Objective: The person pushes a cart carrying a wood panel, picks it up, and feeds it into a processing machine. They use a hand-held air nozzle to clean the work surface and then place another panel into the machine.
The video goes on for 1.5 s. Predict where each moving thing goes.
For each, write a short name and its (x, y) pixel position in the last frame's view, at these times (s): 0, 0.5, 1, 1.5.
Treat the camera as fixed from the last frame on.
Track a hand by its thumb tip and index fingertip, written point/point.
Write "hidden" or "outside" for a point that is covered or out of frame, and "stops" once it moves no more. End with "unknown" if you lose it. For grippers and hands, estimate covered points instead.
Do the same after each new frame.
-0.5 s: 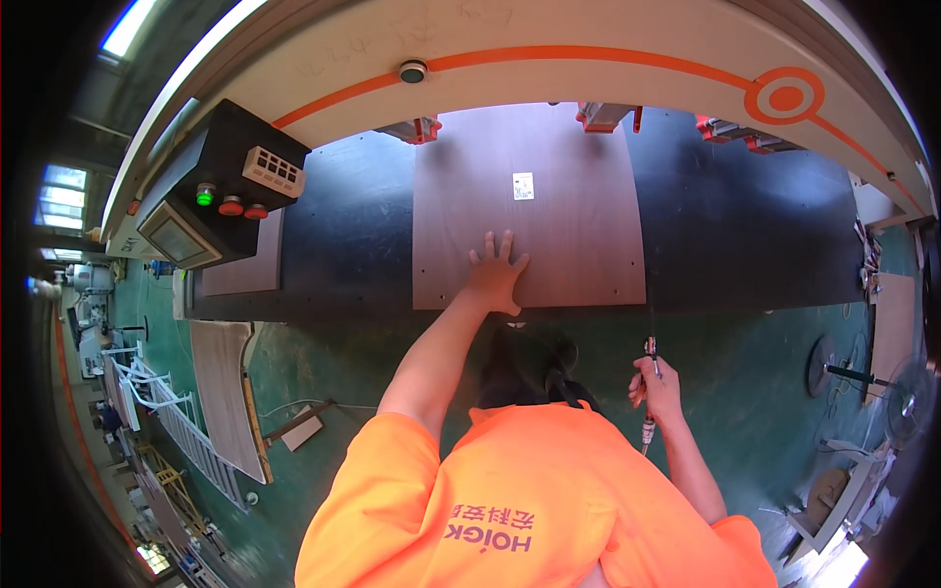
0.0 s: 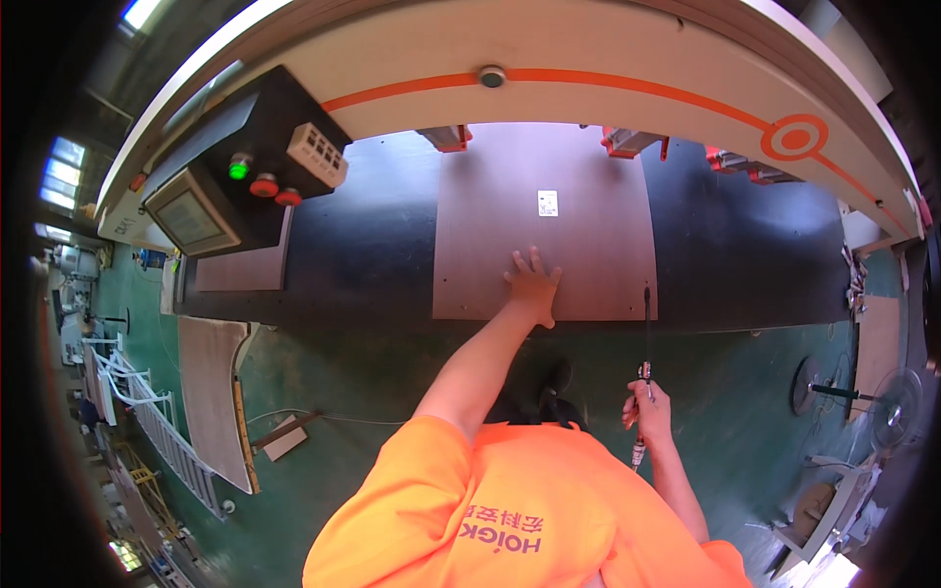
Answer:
hand-held air nozzle: (645, 379) (621, 408) (546, 378) (465, 381)
left hand: (548, 321)/(555, 267) (539, 317)/(542, 271) (441, 422)/(437, 398) (403, 447)/(399, 444)
right hand: (640, 382)/(631, 389) (614, 417)/(605, 422) (544, 389)/(542, 397) (466, 396)/(475, 402)

